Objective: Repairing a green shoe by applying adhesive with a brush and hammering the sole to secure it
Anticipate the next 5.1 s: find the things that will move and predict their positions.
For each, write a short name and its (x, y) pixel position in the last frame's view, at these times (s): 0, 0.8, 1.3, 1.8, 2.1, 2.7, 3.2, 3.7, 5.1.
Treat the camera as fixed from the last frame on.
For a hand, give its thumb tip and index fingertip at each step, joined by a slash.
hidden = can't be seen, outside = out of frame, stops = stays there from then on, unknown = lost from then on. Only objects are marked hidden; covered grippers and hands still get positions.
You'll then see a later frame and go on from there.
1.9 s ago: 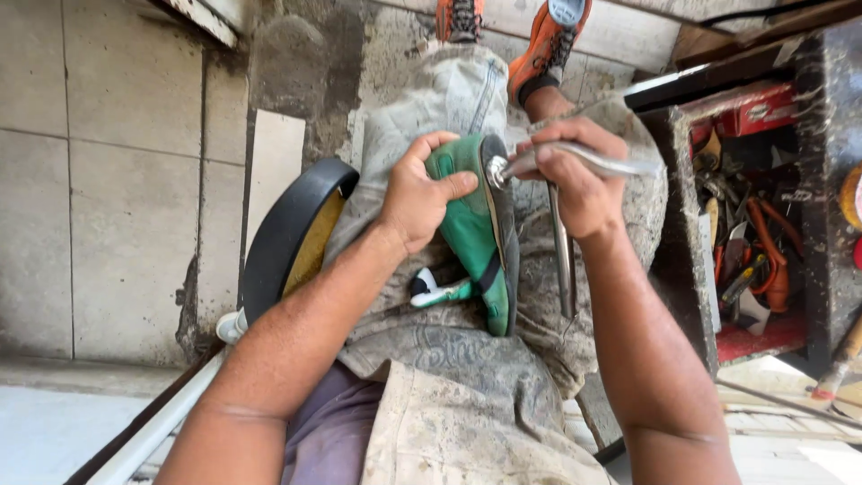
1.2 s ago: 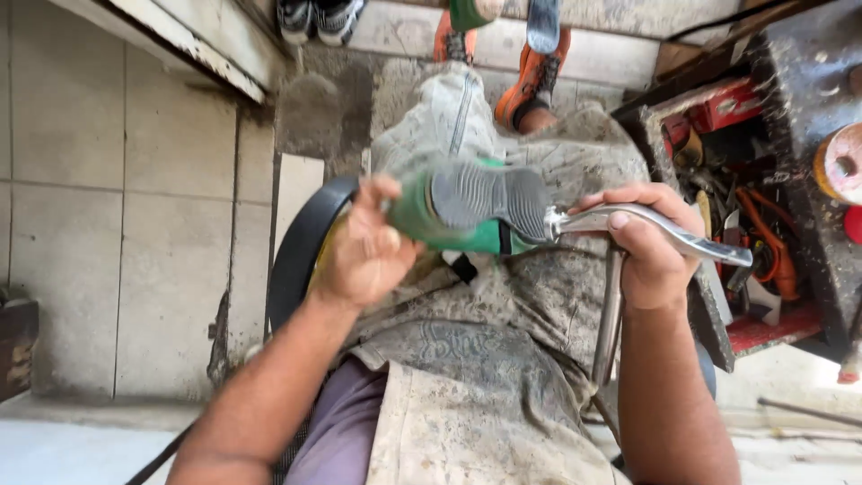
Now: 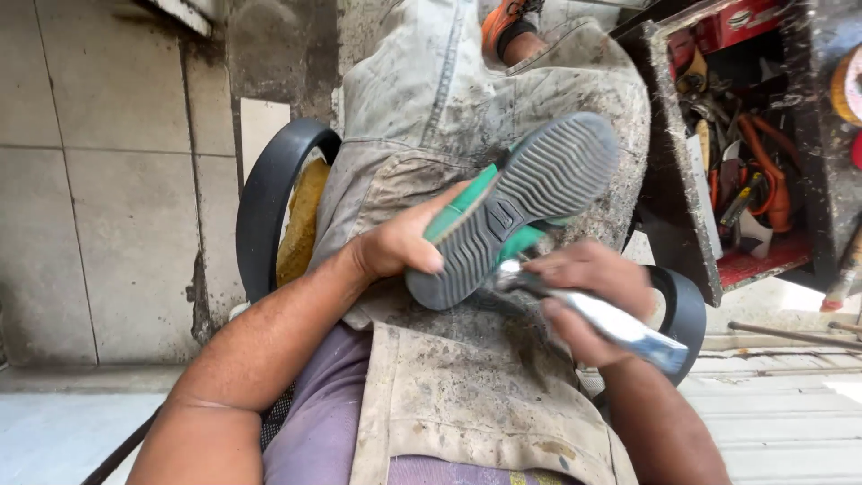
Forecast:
green shoe with dark sole: (509, 209) (496, 203) (504, 174) (514, 169) (509, 170) (503, 163) (534, 124) (571, 168) (511, 155)
steel cobbler's hammer: (586, 307) (557, 300) stops
bottle of pink adhesive: (857, 151) (857, 151) (857, 151) (857, 151) (857, 151) (857, 151) (857, 151) (857, 151) outside
left hand: (449, 273)/(497, 193) (440, 115)/(516, 152) (523, 219)/(480, 81) (495, 194)/(506, 99) (493, 185)/(501, 100) (515, 168)/(496, 74) (530, 154)/(560, 80) (566, 215)/(614, 119) outside
right hand: (546, 297)/(548, 276) (545, 261)/(581, 140) (491, 252)/(498, 164) (519, 193)/(542, 144) (520, 186)/(541, 142) (520, 181)/(546, 137) (610, 218)/(635, 175) outside outside

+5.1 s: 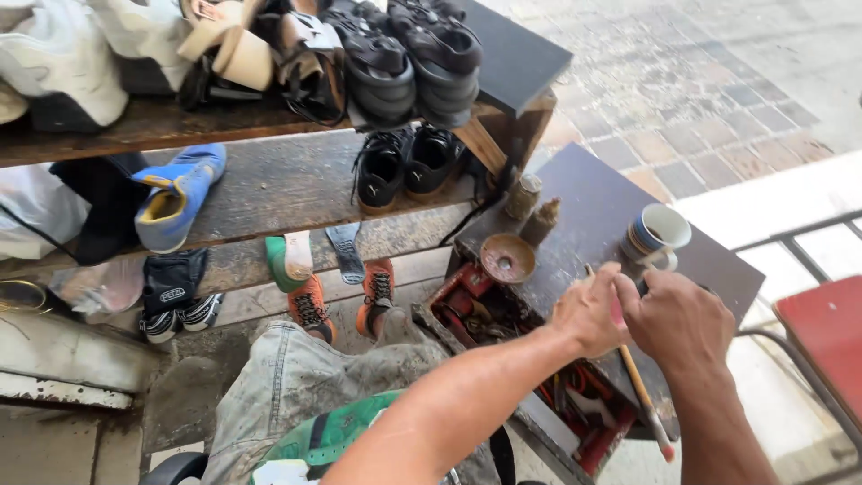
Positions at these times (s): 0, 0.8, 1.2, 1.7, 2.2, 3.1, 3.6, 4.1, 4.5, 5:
green shoe with dark sole: (330, 434) (369, 430) (388, 428) (356, 442) (336, 357) (384, 388) (384, 415) (383, 414) (388, 415) (371, 417)
thin wooden glue brush: (674, 356) (674, 356) (668, 343) (782, 397) (542, 436) (442, 394) (447, 390) (433, 383) (437, 378) (475, 381)
left hand: (638, 330)/(610, 262) (636, 321)/(600, 269) (391, 477)/(412, 375) outside/(340, 417) (339, 412)/(335, 358) (377, 422)/(372, 408) (385, 453)/(370, 429) (375, 436)/(370, 409) (373, 434)/(372, 409) (371, 423)/(374, 408)
right hand: (615, 280)/(650, 309) (628, 365)/(641, 359) (674, 382)/(668, 372) (747, 435)/(779, 413) (518, 470)/(515, 450) (403, 440)/(409, 416) (402, 426)/(412, 411) (386, 424)/(401, 404) (396, 424)/(407, 405) (456, 415)/(451, 414)

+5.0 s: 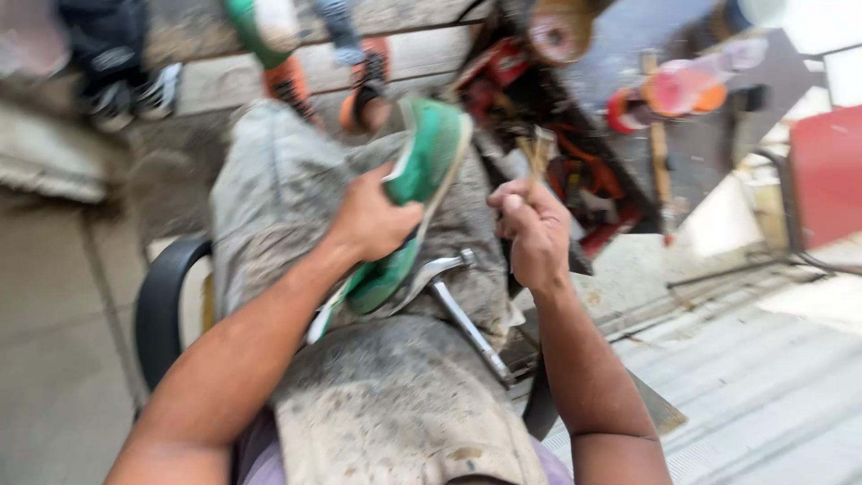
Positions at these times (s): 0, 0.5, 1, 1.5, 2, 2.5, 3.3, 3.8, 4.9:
green shoe with dark sole: (411, 202) (401, 207) (399, 214) (399, 216) (403, 209) (405, 217) (421, 214) (443, 210) (443, 217)
thin wooden glue brush: (536, 164) outside outside (802, 33) (829, 34) outside (791, 136) (607, 220) (562, 220)
left hand: (415, 205)/(416, 192) (403, 203)/(408, 191) (402, 207)/(402, 193) (403, 209)/(399, 191) (405, 209)/(403, 189) (411, 213)/(410, 192) (432, 212)/(429, 192) (445, 216)/(448, 202) (437, 216)/(445, 209)
right hand: (511, 199)/(503, 199) outside outside (783, 25)/(758, 33) (805, 21)/(765, 34) outside (778, 116)/(787, 112) (541, 220)/(564, 212) (506, 198)/(519, 205)

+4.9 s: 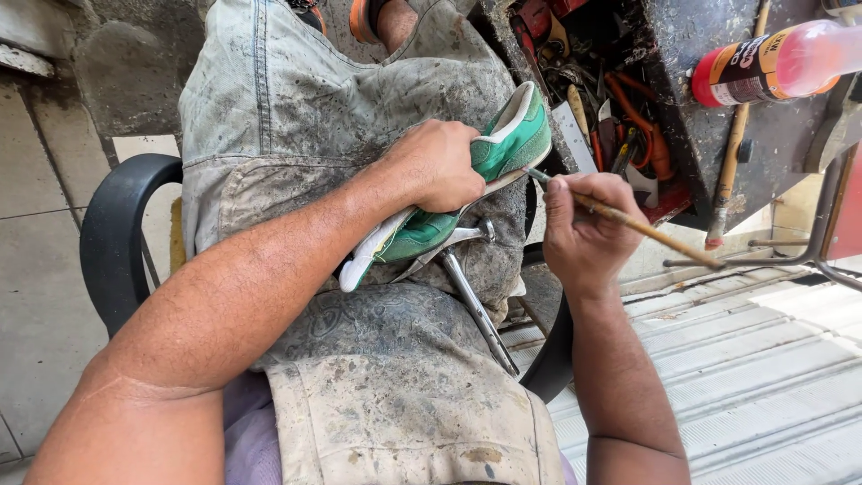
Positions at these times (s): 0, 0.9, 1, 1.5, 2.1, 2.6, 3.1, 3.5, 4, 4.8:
thin wooden glue brush: (622, 218) (587, 213) (604, 211) (611, 225) (580, 212) (582, 210) (581, 209) (581, 214) (590, 229) (611, 229)
right hand: (557, 176)/(572, 188) (514, 189)/(528, 198) (535, 183)/(549, 192) (543, 179)/(556, 194) (505, 198)/(520, 206) (505, 196)/(519, 204) (506, 190)/(521, 200) (509, 187)/(525, 197) (528, 184)/(537, 199) (542, 189)/(558, 203)

